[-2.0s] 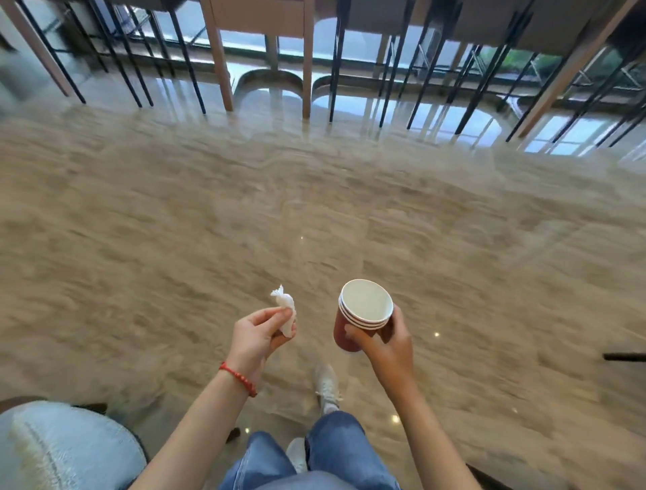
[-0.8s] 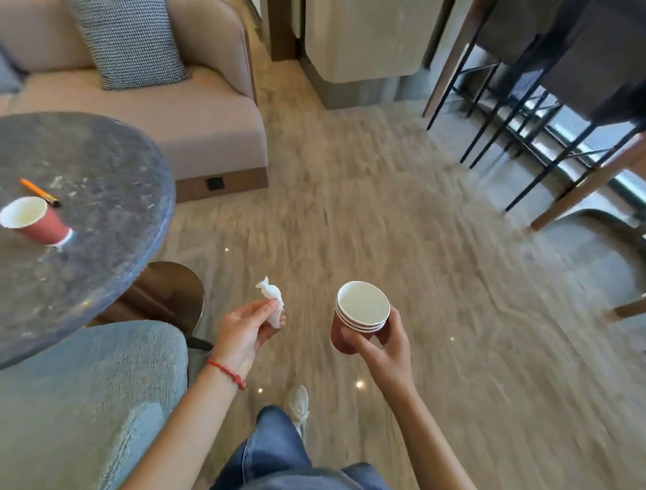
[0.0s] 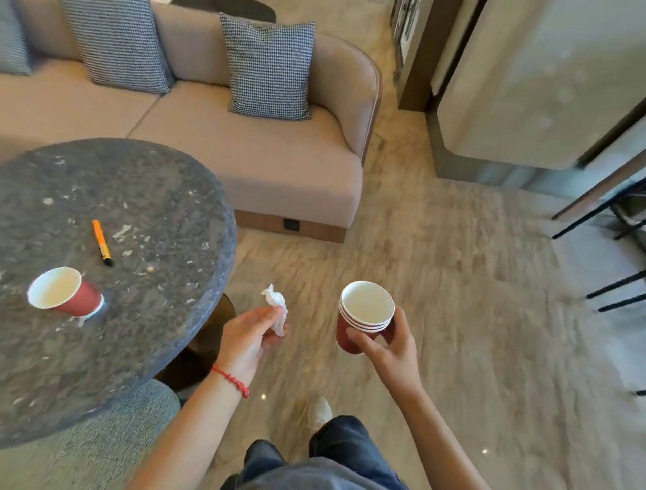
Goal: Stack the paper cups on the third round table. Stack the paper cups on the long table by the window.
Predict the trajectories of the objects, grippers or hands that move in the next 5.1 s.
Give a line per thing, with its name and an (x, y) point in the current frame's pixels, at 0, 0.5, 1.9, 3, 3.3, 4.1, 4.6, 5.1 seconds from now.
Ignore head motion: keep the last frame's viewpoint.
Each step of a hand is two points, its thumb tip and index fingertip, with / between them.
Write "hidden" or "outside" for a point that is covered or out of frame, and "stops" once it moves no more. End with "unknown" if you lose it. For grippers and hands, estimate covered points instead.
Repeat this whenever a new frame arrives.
stack of red paper cups: (363, 317) (262, 258) (29, 269) (50, 282) (77, 269) (348, 202) (487, 218) (579, 233)
crumpled white tissue: (276, 307) (185, 297) outside outside (12, 348) (289, 212) (433, 190) (533, 189)
red paper cup: (67, 293) (67, 293) (67, 293) (53, 308) hidden hidden hidden hidden
left hand: (282, 308)/(282, 316) (192, 298)/(202, 302) outside outside (17, 346)/(24, 343) (291, 217)/(292, 220) (434, 195)/(436, 196) (532, 194)/(534, 192)
right hand: (349, 333)/(371, 301) (252, 279)/(263, 243) (29, 295)/(26, 252) (49, 310)/(43, 270) (72, 297)/(73, 259) (332, 221)/(351, 196) (463, 227)/(491, 212) (547, 229)/(584, 230)

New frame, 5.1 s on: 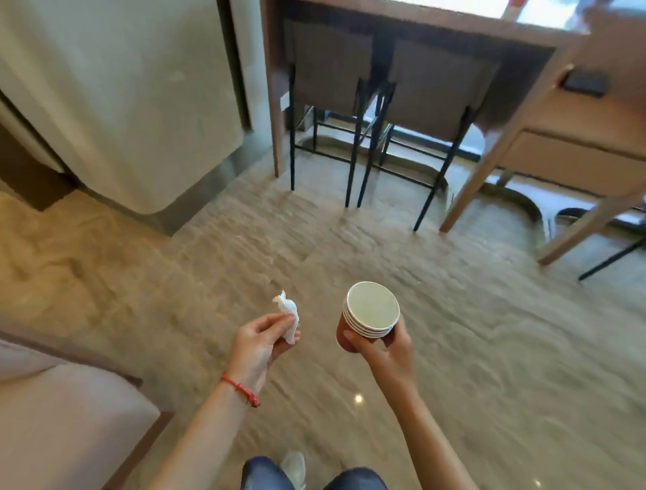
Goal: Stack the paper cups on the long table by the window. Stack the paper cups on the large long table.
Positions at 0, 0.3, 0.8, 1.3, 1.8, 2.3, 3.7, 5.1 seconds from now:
stack of red paper cups: (367, 316) (392, 287) (446, 206) (466, 129) (488, 61) (527, 16) outside (623, 29)
crumpled white tissue: (289, 314) (326, 271) (388, 197) (418, 119) (444, 56) (488, 6) outside (598, 12)
left hand: (294, 317)/(296, 320) (331, 275)/(331, 276) (390, 200)/(390, 200) (422, 120)/(420, 124) (446, 57)/(446, 60) (491, 4)/(490, 10) outside (600, 12)/(600, 16)
right hand: (344, 337)/(368, 311) (368, 303)/(395, 280) (425, 215)/(446, 202) (450, 135)/(469, 124) (475, 65)/(495, 59) (514, 23)/(533, 8) outside (609, 27)/(635, 28)

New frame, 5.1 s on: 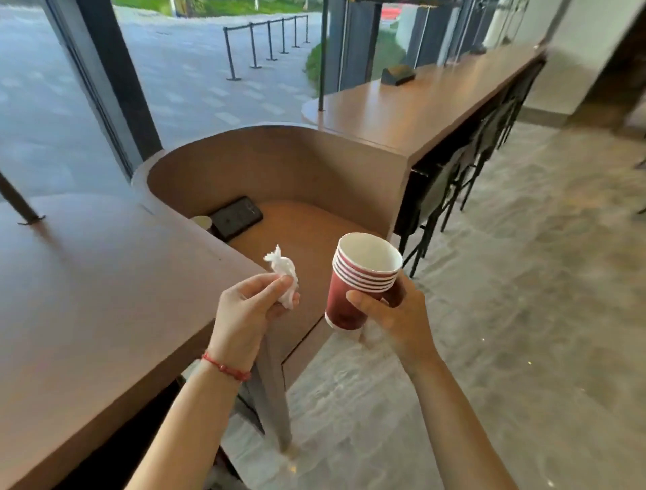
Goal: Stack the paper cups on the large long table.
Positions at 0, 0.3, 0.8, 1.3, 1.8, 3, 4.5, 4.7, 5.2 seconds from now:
stack of red paper cups: (361, 280) (518, 316) (598, 314) (620, 264) outside outside outside outside outside
crumpled white tissue: (285, 275) (434, 290) (519, 274) (550, 233) (619, 179) (631, 116) outside outside outside
left hand: (291, 277)/(297, 278) (440, 297)/(446, 304) (522, 278)/(528, 286) (552, 237)/(556, 241) (620, 183)/(625, 186) (631, 118)/(634, 119) outside outside outside
right hand: (346, 297)/(362, 259) (496, 326)/(521, 301) (575, 317)/(599, 304) (607, 265)/(623, 258) outside outside outside outside outside

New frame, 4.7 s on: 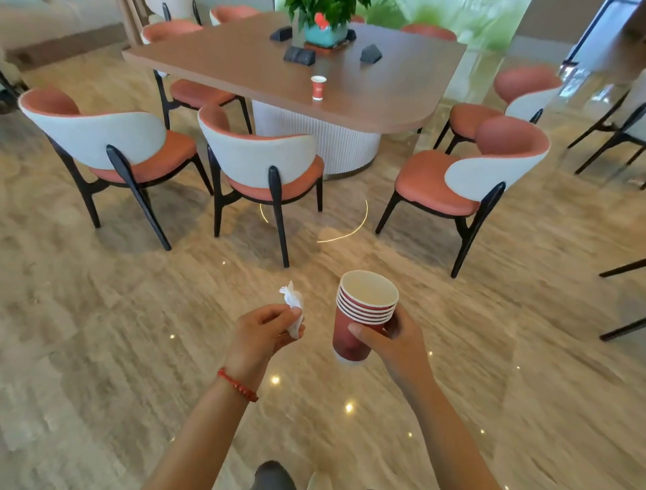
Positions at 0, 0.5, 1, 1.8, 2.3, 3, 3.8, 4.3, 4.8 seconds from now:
stack of red paper cups: (363, 315) (343, 182) (354, 117) (350, 69) (336, 51) (320, 61) (318, 82) (309, 66) (271, 75)
crumpled white tissue: (294, 307) (296, 180) (311, 117) (320, 71) (312, 66) (305, 80) (302, 83) (293, 76) (257, 92)
left hand: (298, 310)/(302, 318) (299, 181)/(302, 185) (312, 118)/(314, 119) (322, 73)/(324, 71) (313, 66)/(315, 67) (306, 81)/(307, 81) (304, 84)/(305, 84) (294, 78)/(296, 76) (260, 92)/(263, 93)
right hand: (344, 332)/(365, 294) (333, 188)/(345, 175) (347, 120)/(356, 114) (344, 75)/(350, 66) (330, 56)/(336, 50) (317, 65)/(321, 61) (314, 84)/(318, 84) (307, 67)/(307, 69) (276, 80)/(268, 77)

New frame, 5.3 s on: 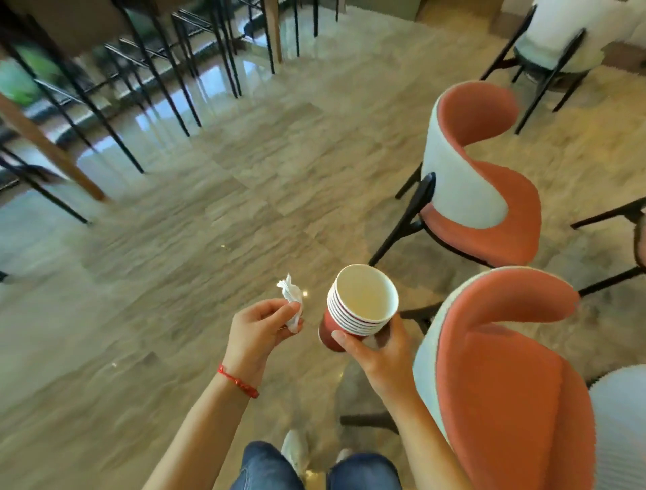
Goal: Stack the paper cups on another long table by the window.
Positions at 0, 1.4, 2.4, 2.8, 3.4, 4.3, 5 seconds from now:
stack of red paper cups: (358, 307) (321, 71) outside outside outside outside outside
crumpled white tissue: (292, 300) (277, 70) outside outside outside outside outside
left hand: (297, 304)/(302, 309) (280, 74)/(281, 74) outside outside outside outside outside
right hand: (331, 338)/(362, 301) (305, 76)/(323, 71) outside outside outside outside outside

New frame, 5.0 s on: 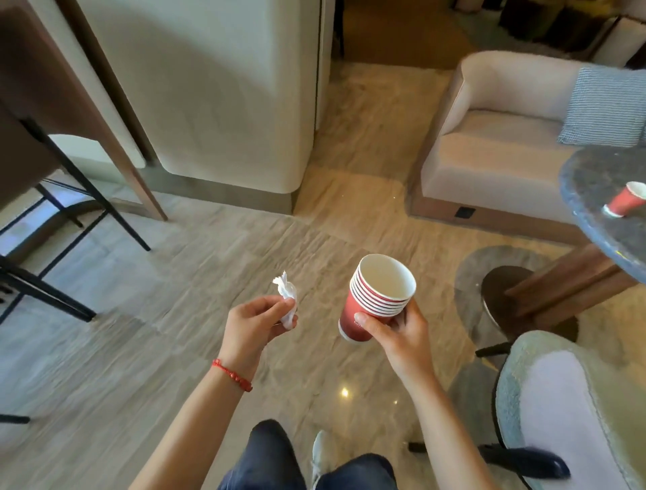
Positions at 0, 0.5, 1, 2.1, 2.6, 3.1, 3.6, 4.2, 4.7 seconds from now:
stack of red paper cups: (376, 296) (284, 182) (188, 143) outside outside outside outside outside outside
crumpled white tissue: (287, 297) (221, 190) (135, 165) outside outside outside outside outside outside
left hand: (291, 301)/(294, 308) (226, 193)/(229, 196) (141, 165)/(143, 165) outside outside outside outside outside outside
right hand: (354, 320)/(374, 286) (269, 197)/(284, 182) (181, 156)/(188, 145) outside outside outside outside outside outside

